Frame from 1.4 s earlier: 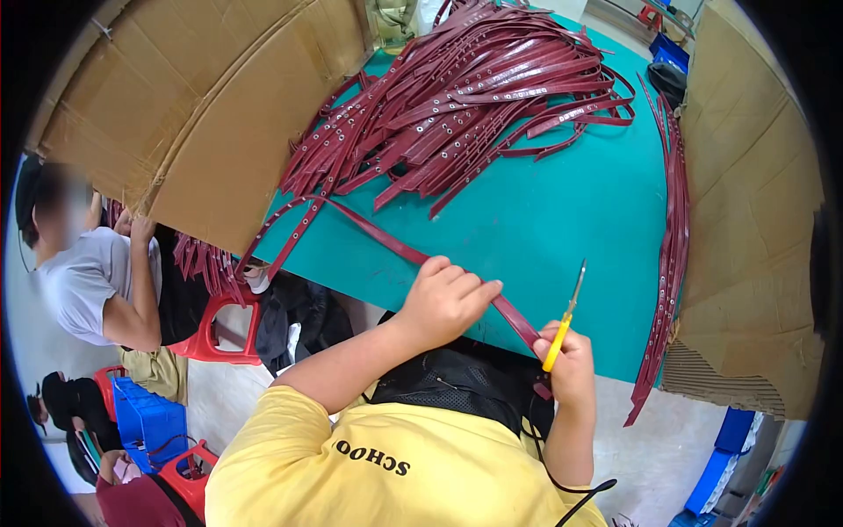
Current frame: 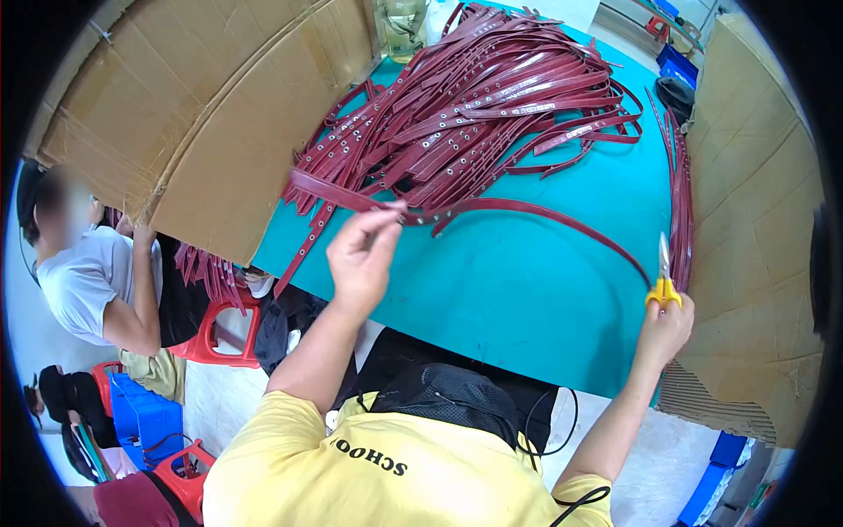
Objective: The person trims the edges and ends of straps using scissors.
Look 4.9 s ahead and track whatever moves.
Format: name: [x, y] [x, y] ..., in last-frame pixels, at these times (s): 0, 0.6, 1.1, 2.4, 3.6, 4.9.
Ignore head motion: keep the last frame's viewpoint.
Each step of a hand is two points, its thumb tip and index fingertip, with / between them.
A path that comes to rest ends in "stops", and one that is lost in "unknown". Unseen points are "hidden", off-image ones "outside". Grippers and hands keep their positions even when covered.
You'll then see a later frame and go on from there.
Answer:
yellow-handled scissors: [664, 278] [559, 281] [618, 286] [661, 298] [652, 304] [704, 344]
maroon strap with eyelets: [507, 206] [563, 232] [567, 264] [568, 290] [549, 289] [485, 313]
left hand: [396, 228]/[396, 215] [507, 329]/[512, 326] [506, 361]/[511, 345] [505, 361]/[523, 336] [521, 332]/[511, 342] [482, 348]/[461, 329]
right hand: [659, 298]/[669, 301] [524, 299]/[520, 293] [577, 290]/[577, 300] [632, 292]/[627, 297] [618, 305]/[604, 283] [672, 318]/[679, 308]

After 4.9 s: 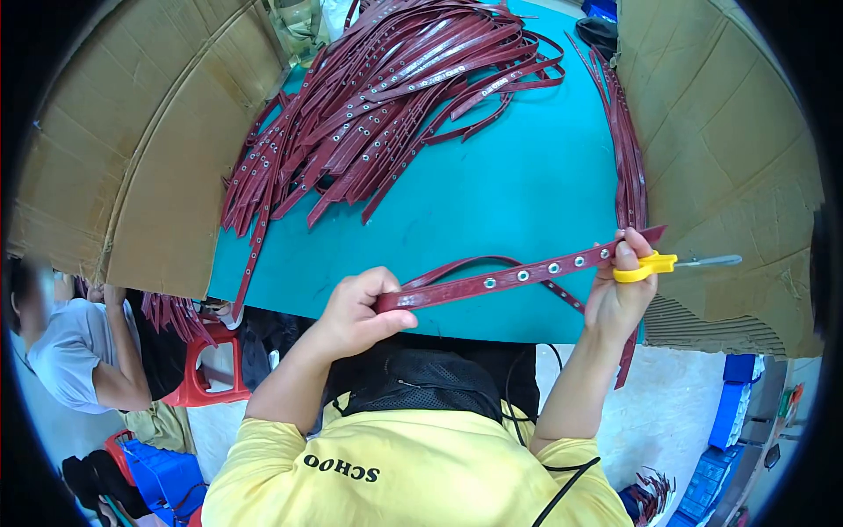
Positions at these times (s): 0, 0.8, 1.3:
yellow-handled scissors: [669, 263] [659, 261] [516, 294]
maroon strap with eyelets: [408, 285] [377, 289] [430, 293]
left hand: [415, 321]/[391, 306] [399, 314]/[368, 287] [423, 311]/[405, 282]
right hand: [624, 244]/[630, 232] [641, 254]/[649, 246] [487, 302]/[493, 300]

